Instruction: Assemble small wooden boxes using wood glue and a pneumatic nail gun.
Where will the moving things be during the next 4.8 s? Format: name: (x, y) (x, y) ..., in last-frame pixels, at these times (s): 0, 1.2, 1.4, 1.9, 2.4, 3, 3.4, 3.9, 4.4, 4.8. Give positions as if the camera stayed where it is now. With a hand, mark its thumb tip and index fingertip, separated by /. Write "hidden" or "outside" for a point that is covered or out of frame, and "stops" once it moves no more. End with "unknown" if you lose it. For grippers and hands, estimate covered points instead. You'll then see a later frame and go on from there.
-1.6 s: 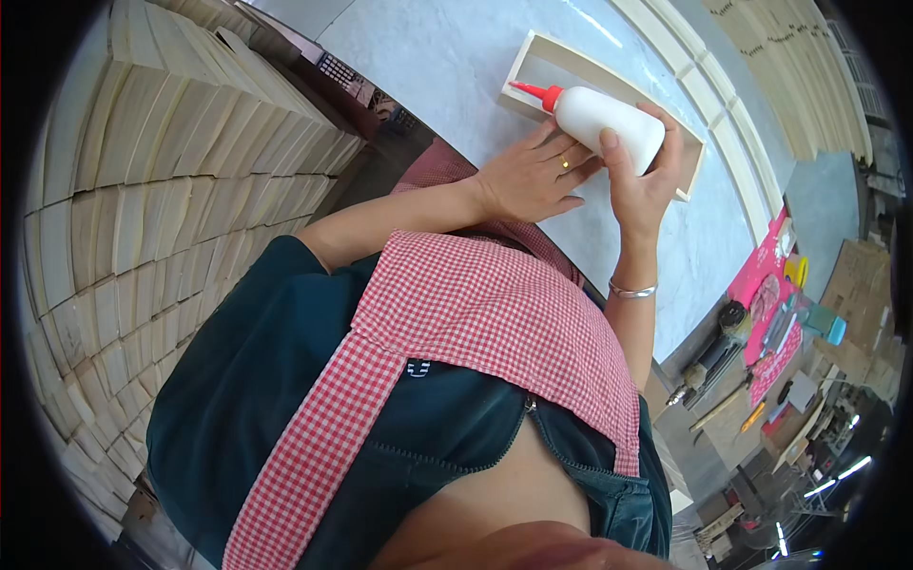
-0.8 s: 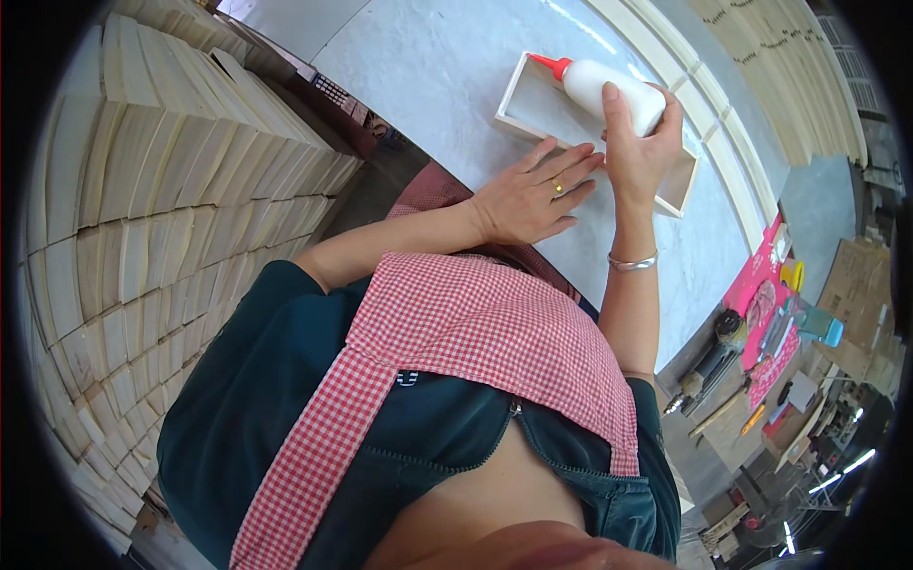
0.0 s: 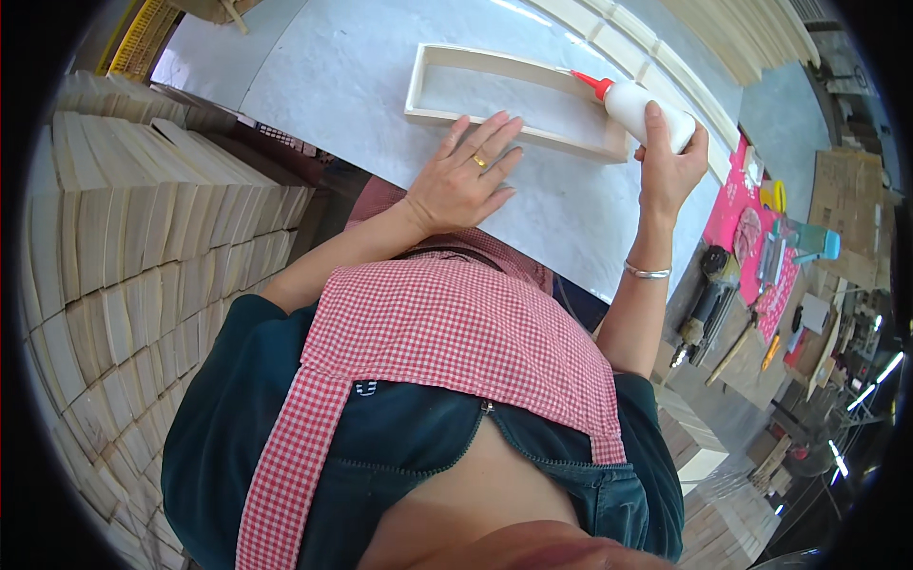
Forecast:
white glue bottle with red nozzle: (646, 115) (686, 194) (577, 149) (525, 126) (630, 174) (695, 214) (755, 213) (747, 209) stops
rectangular wooden box frame: (516, 103) (516, 103) (516, 103) (516, 103) (516, 103) (516, 103) (516, 103) (524, 119) (539, 130) (524, 140)
thin wooden panel: hidden hidden hidden hidden hidden hidden hidden (704, 459) (688, 463) (787, 425)
left hand: (508, 191)/(516, 155) (512, 189)/(515, 162) (514, 201)/(519, 177) (513, 202)/(514, 179) (509, 199)/(515, 178) (502, 194)/(503, 180) (396, 144)/(374, 70) (413, 114)/(431, 39) (444, 127)/(453, 44) (421, 91)/(434, 27)
right hand: (652, 106)/(673, 115) (708, 198)/(712, 184) (585, 157)/(607, 132) (521, 122)/(555, 106) (635, 166)/(658, 163) (701, 209)/(710, 210) (746, 209)/(756, 230) (765, 256)/(766, 266) (678, 478)/(659, 496) (756, 420)/(769, 440)

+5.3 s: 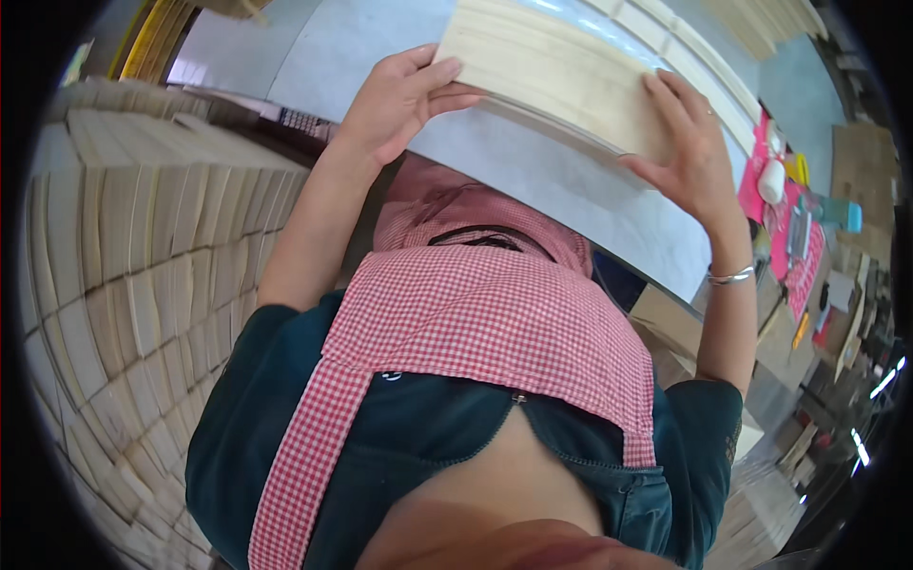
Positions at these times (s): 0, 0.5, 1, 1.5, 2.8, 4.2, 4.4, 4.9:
rectangular wooden box frame: (549, 128) (561, 138) (542, 136) (545, 138) (526, 117) (535, 118) (548, 121) (556, 122)
thin wooden panel: (559, 74) (574, 96) (568, 101) (572, 102) (576, 102) (573, 96) (574, 97) (565, 92)
pneumatic nail gun: (744, 264) (744, 264) (744, 264) (744, 264) (744, 264) (746, 255) (762, 253) (735, 211)
left hand: (459, 65)/(470, 53) (471, 102)/(466, 84) (468, 98)/(463, 87) (458, 98)/(452, 88) (605, 165)/(617, 134) (628, 148)/(627, 108) (640, 152)/(632, 111) (644, 157)/(629, 119)
right hand: (632, 152)/(645, 76) (639, 160)/(652, 94) (632, 163)/(640, 100) (687, 180)/(695, 168) (663, 140)/(667, 134) (726, 267)/(746, 273) (743, 272)/(752, 280) (709, 232)/(712, 245)

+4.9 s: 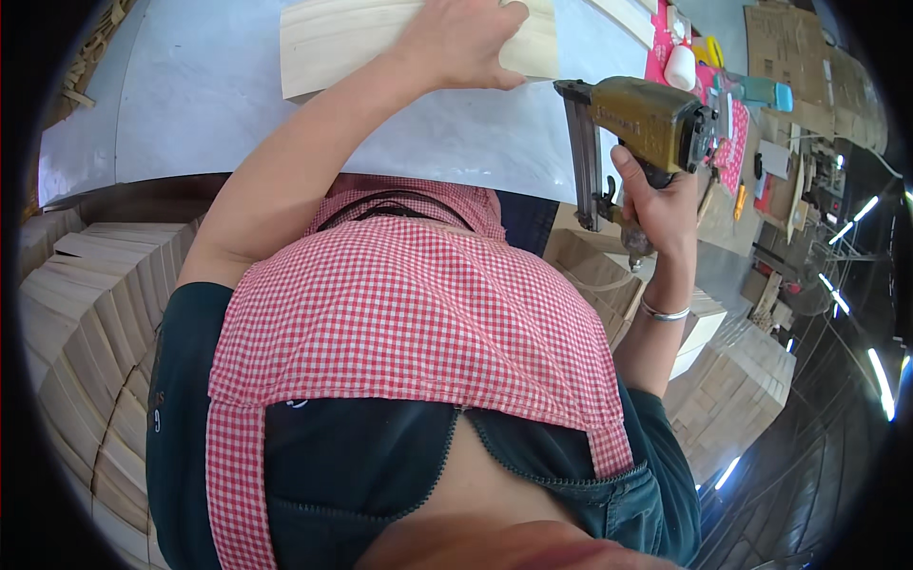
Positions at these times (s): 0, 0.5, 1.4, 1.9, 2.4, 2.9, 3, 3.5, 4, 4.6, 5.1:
rectangular wooden box frame: (414, 64) (409, 64) (413, 60) (415, 60) (428, 55) (481, 49) (484, 49) (460, 44) (454, 34) (420, 33) (418, 34)
thin wooden panel: (407, 37) (405, 41) (409, 44) (411, 45) (428, 32) (479, 34) (482, 34) (477, 29) (473, 22) (442, 7) (435, 8)
pneumatic nail gun: (645, 131) (645, 109) (639, 33) (637, 21) (662, 79) (615, 98) (617, 98) (557, 102) (452, 106) (418, 54) (427, 30)
left hand: (521, 81)/(494, 41) (522, 75)/(506, 29) (512, 68)/(503, 33) (512, 64)/(505, 28) (332, 96)/(338, 41) (419, 76)/(413, 33) (419, 77)/(414, 34) (398, 102)/(401, 28) (400, 95)/(401, 8) (401, 89)/outside (402, 86)/outside
right hand: (616, 151)/(623, 162) (614, 134)/(624, 144) (620, 59)/(628, 83) (619, 44)/(631, 69) (640, 102)/(649, 122) (601, 126)/(612, 137) (600, 130)/(611, 141) (556, 136)/(575, 146) (474, 146)/(504, 151) (456, 105)/(493, 105) (473, 97)/(500, 78)

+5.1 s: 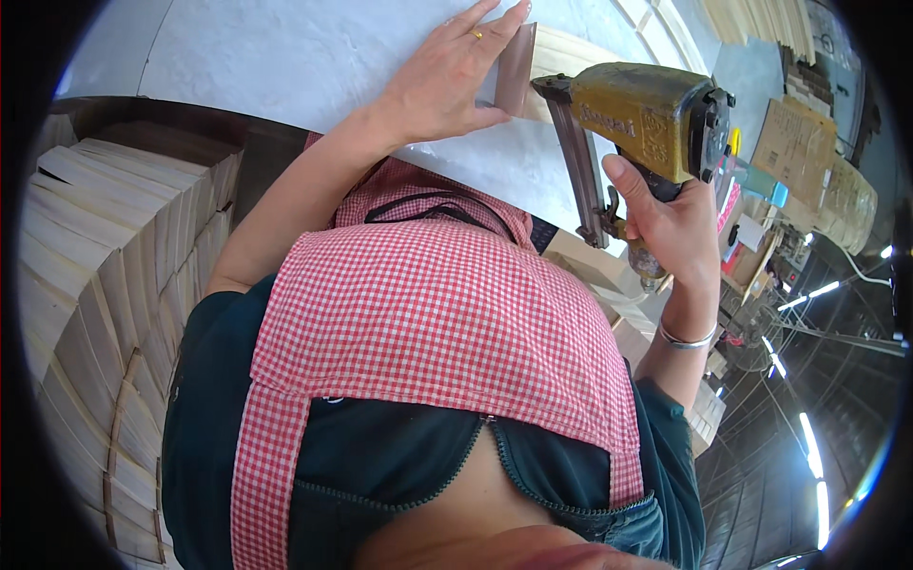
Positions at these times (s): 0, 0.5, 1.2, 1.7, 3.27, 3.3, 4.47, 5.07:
rectangular wooden box frame: (556, 71) (565, 81) (592, 93) (608, 107) outside outside hidden hidden
thin wooden panel: (582, 57) (575, 84) (603, 89) (613, 96) outside outside hidden hidden
pneumatic nail gun: (642, 128) (668, 80) (712, 103) (711, 112) hidden hidden hidden (671, 270)
left hand: (518, 108)/(525, 7) (499, 99)/(528, 10) (514, 114)/(552, 33) (555, 111)/(574, 86) (318, 108)/(321, 82) (333, 113)/(344, 79) unknown
right hand: (606, 166)/(620, 151) (636, 110)/(648, 105) (690, 120)/(693, 138) (689, 127)/(691, 149) (546, 132)/(570, 111) (520, 131)/(545, 106) (486, 88)/(497, 69) (592, 79)/(618, 58)

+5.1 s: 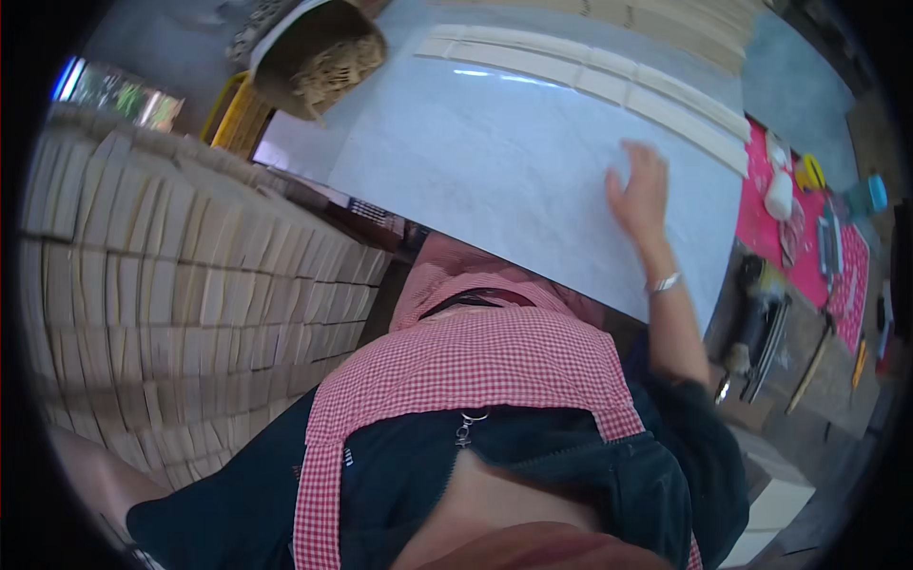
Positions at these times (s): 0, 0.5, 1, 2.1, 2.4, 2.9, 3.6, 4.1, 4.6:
pneumatic nail gun: (753, 316) (753, 316) (753, 316) (753, 316) (753, 316) (753, 316) (753, 316) (753, 316) (756, 296)
grooved foldable wooden strip: (585, 78) (581, 92) (577, 99) (505, 163) (503, 159) (500, 158) (506, 147) (515, 135) (517, 134)
right hand: (618, 175)/(627, 147) (698, 172)/(698, 151) (713, 205)/(718, 200) (513, 191)/(532, 184) (515, 189)/(535, 182) (461, 187)/(479, 178) (496, 222)/(502, 198) (547, 228)/(542, 214) (767, 306)/(788, 307)

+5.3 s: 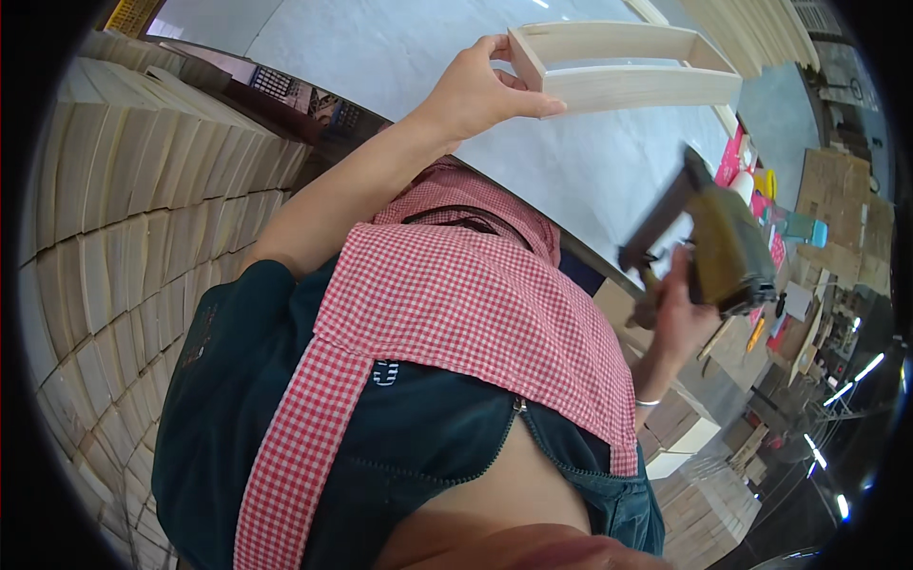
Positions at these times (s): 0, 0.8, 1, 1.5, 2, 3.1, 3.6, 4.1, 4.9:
white glue bottle with red nozzle: (742, 187) (742, 187) (742, 187) (742, 187) (742, 187) (742, 187) (742, 188) (676, 125) (562, 66)
pneumatic nail gun: (718, 245) (635, 211) (634, 210) (620, 212) (616, 206) (718, 248) (703, 253) stops
grooved foldable wooden strip: (625, 68) (627, 73) (622, 71) (621, 52) (616, 48) (560, 76) stops
left hand: (552, 113)/(519, 56) (550, 120)/(516, 53) (548, 115)/(516, 56) (544, 86)/(521, 57) (546, 64)/(533, 58) (433, 69)/(448, 14) (506, 122)/(536, 90) (540, 148)/(560, 104) (537, 154)/(546, 111)
right hand: (679, 251)/(690, 253) (580, 252)/(589, 220) (580, 250)/(586, 224) (563, 259)/(587, 231) (560, 248)/(599, 221) (707, 261)/(717, 258) (734, 182)/(744, 202) (687, 136)/(700, 131) (559, 67)/(594, 54)

